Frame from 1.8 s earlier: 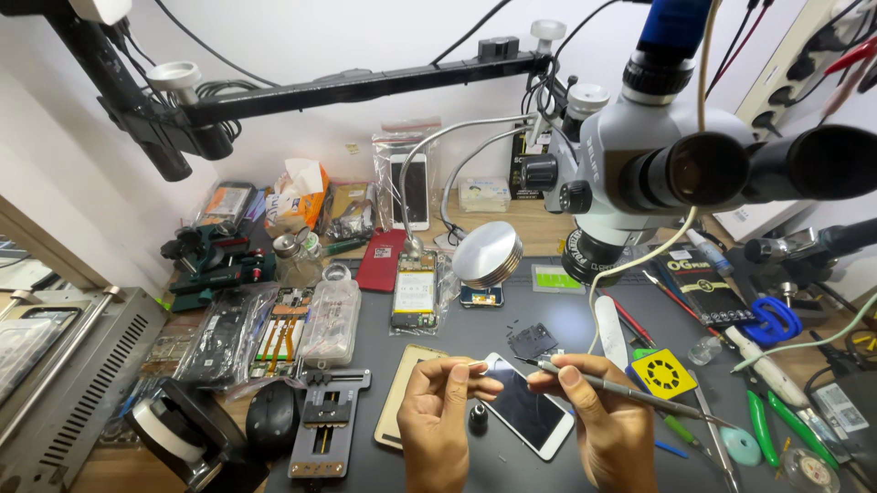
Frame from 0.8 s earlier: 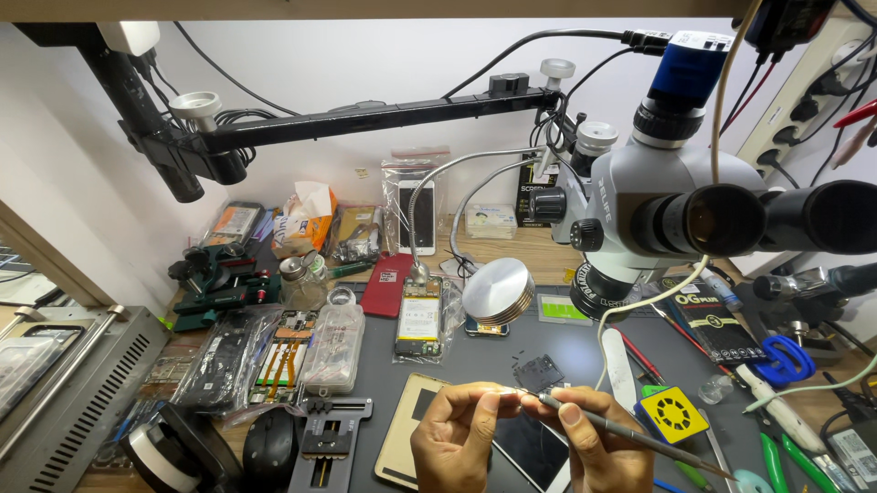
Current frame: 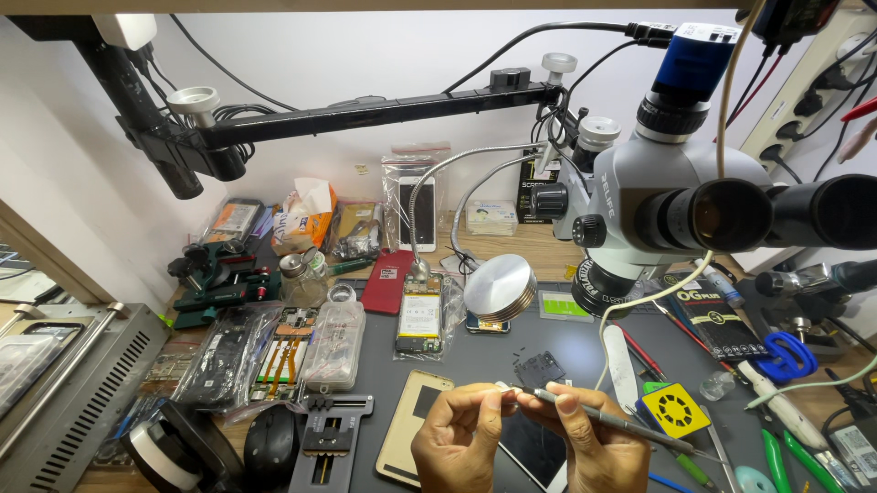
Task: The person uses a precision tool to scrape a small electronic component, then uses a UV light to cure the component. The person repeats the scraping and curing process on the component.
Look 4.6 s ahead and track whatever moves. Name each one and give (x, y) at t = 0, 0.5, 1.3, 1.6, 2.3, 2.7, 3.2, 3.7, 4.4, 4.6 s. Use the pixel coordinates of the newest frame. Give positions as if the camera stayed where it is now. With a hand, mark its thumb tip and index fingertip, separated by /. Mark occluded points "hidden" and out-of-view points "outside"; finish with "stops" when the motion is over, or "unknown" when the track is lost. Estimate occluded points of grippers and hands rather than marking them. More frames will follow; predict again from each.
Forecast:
gray precision knife tool: (610, 420) (602, 438) (592, 437) (592, 437) (598, 440) (599, 440) (599, 441) (596, 440) (578, 437) (579, 436)
small thin electronic component: (507, 389) (503, 387) (502, 387) (502, 388) (503, 388) (504, 387) (503, 387) (501, 387) (519, 402) (520, 403)
right hand: (562, 397)/(552, 389) (549, 414)/(546, 401) (544, 417)/(539, 404) (543, 419)/(540, 404) (547, 418)/(543, 406) (547, 418)/(542, 404) (548, 419)/(543, 406) (544, 420)/(537, 408) (537, 411)/(531, 401) (536, 409)/(533, 408)

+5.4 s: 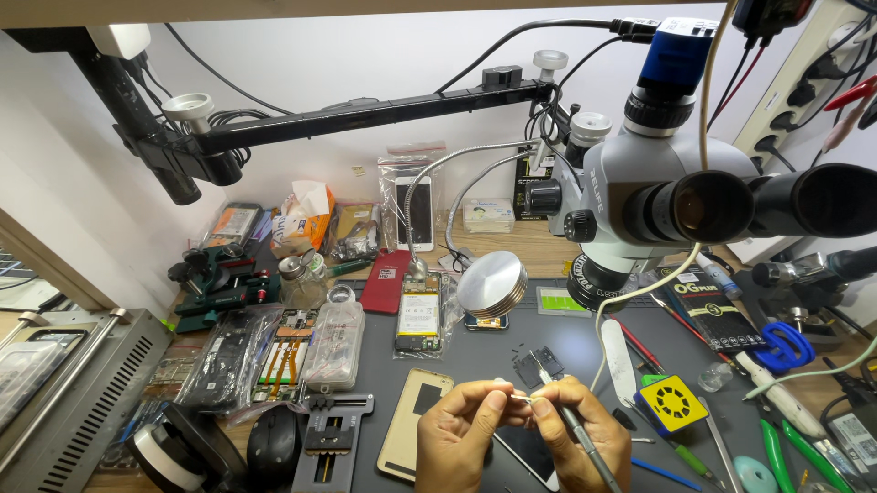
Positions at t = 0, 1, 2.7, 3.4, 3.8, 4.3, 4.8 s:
small thin electronic component: (519, 397) (519, 395) (459, 403) (498, 412) (536, 438) (582, 460) (580, 454)
blue and yellow UV lamp: (671, 405) (671, 405) (671, 405) (658, 404) (656, 433) (603, 453) (609, 451)
left hand: (500, 397)/(511, 390) (503, 396)/(512, 400) (443, 405)/(449, 396) (480, 411)/(490, 407) (522, 431)/(534, 435) (572, 457)/(573, 458) (570, 449)/(572, 452)

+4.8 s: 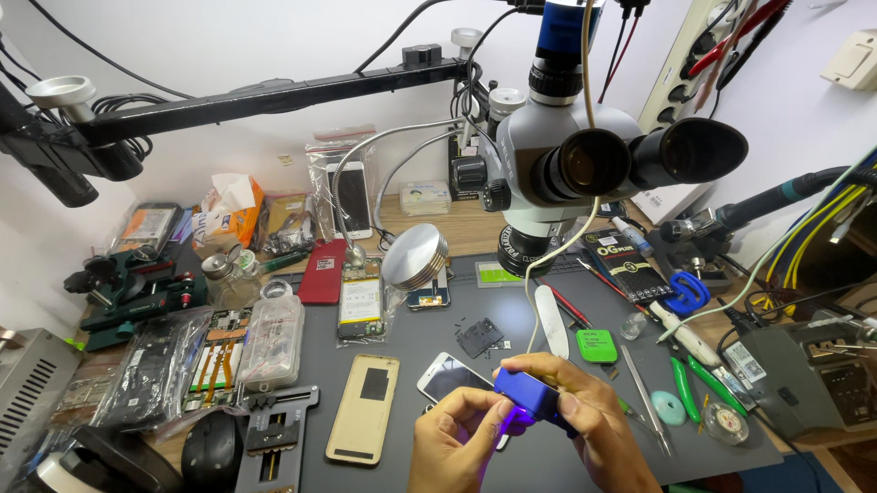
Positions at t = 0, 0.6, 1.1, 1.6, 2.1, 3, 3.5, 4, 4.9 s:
small thin electronic component: (518, 409) (514, 406) (529, 397) (534, 408) stops
blue and yellow UV lamp: (533, 397) (531, 397) (553, 384) (557, 394) (559, 399) (558, 400) (553, 398) stops
left hand: (508, 406)/(511, 409) (504, 402)/(509, 405) (522, 393)/(524, 394) (528, 406)/(531, 406) stops
right hand: (558, 398)/(505, 372) (555, 397)/(504, 368) (572, 383)/(521, 356) (581, 395)/(523, 367) (585, 401)/(524, 372) (585, 403)/(523, 373) (579, 398)/(520, 372) stops

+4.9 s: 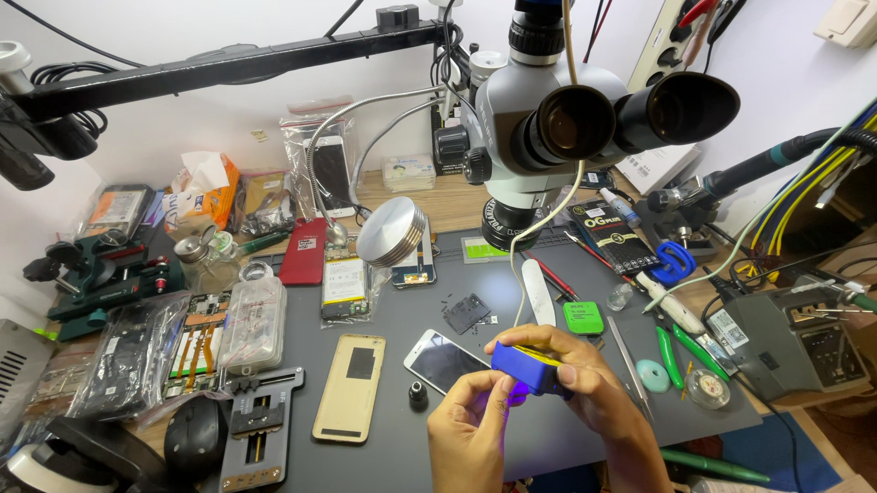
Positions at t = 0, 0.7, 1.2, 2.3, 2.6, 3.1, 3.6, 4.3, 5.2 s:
small thin electronic component: (517, 385) (517, 386) (517, 386) (509, 381) (499, 373) (503, 373) (507, 375) (514, 382) (520, 381)
left hand: (509, 383)/(514, 380) (509, 382)/(513, 380) (508, 382)/(512, 380) (501, 377)/(507, 377) (493, 369)/(498, 371) (496, 370)/(501, 370) (501, 372)/(505, 373) (509, 377)/(509, 381) (522, 390)/(508, 374)
right hand: (559, 370)/(502, 344) (559, 371)/(502, 344) (559, 371)/(502, 344) (551, 366)/(497, 341) (538, 361)/(491, 337) (540, 361)/(493, 338) (546, 368)/(498, 343) (556, 370)/(507, 345) (573, 368)/(523, 341)

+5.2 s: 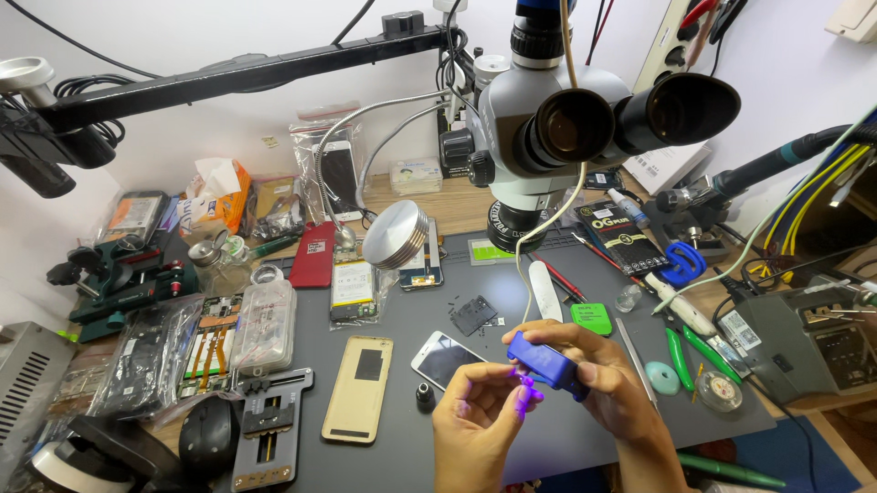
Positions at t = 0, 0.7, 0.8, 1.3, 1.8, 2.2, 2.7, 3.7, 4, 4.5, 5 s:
small thin electronic component: (526, 382) (531, 383) (530, 381) (529, 380) (529, 384) (529, 385) (529, 385) (528, 386) (528, 386) (505, 367) (531, 431)
blue and yellow UV lamp: (547, 366) (545, 367) (544, 367) (543, 367) (540, 369) (540, 370) (538, 370) (537, 370) (537, 370) (575, 403) (555, 439)
left hand: (528, 391)/(514, 375) (528, 389)/(510, 371) (527, 387)/(511, 371) (526, 388)/(509, 369) (526, 388)/(508, 367) (526, 389)/(508, 368) (526, 389)/(509, 368) (526, 390)/(509, 366) (527, 390)/(511, 368) (498, 377)/(489, 354) (526, 429)/(533, 377)
right hand: (578, 369)/(528, 342) (574, 373)/(530, 337) (574, 373)/(529, 336) (574, 372)/(531, 336) (571, 376)/(528, 338) (571, 377)/(527, 339) (572, 377)/(526, 340) (569, 376)/(525, 341) (560, 371)/(523, 340) (584, 418)/(554, 374) (573, 398)/(562, 375)

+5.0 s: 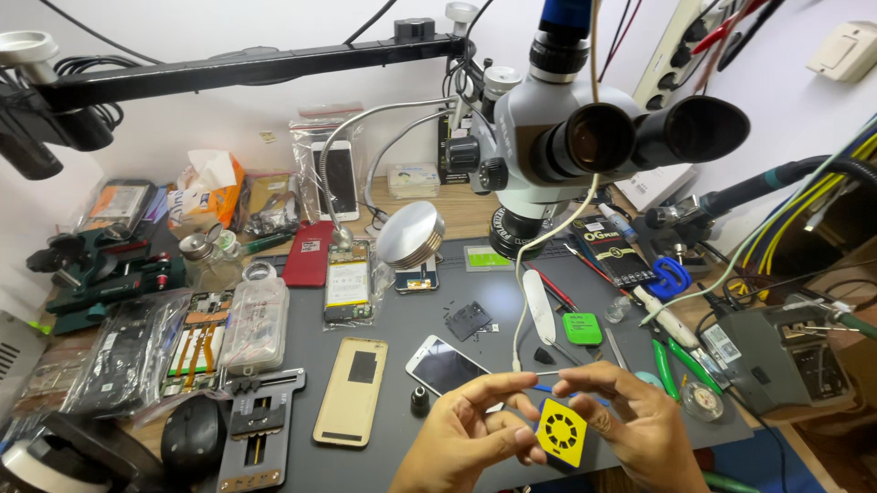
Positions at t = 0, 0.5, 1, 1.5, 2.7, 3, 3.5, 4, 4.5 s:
gray precision knife tool: hidden hidden hidden hidden hidden hidden hidden outside (542, 418)
small thin electronic component: (533, 435) (533, 442) (530, 434) (538, 393) (478, 365) (422, 356) (361, 359) (281, 368) hidden
left hand: (529, 433)/(534, 382) (527, 446)/(541, 397) (521, 438)/(531, 378) (479, 382)/(494, 388) (467, 375)/(469, 374) (412, 365)/(411, 361) (354, 369)/(354, 366) (266, 384)/(268, 379) (387, 402)/(394, 404)
right hand: (572, 404)/(560, 381) (559, 390)/(546, 393) (546, 430)/(536, 425) (555, 394)/(550, 389) (528, 441)/(530, 378) (540, 442)/(543, 395) unknown

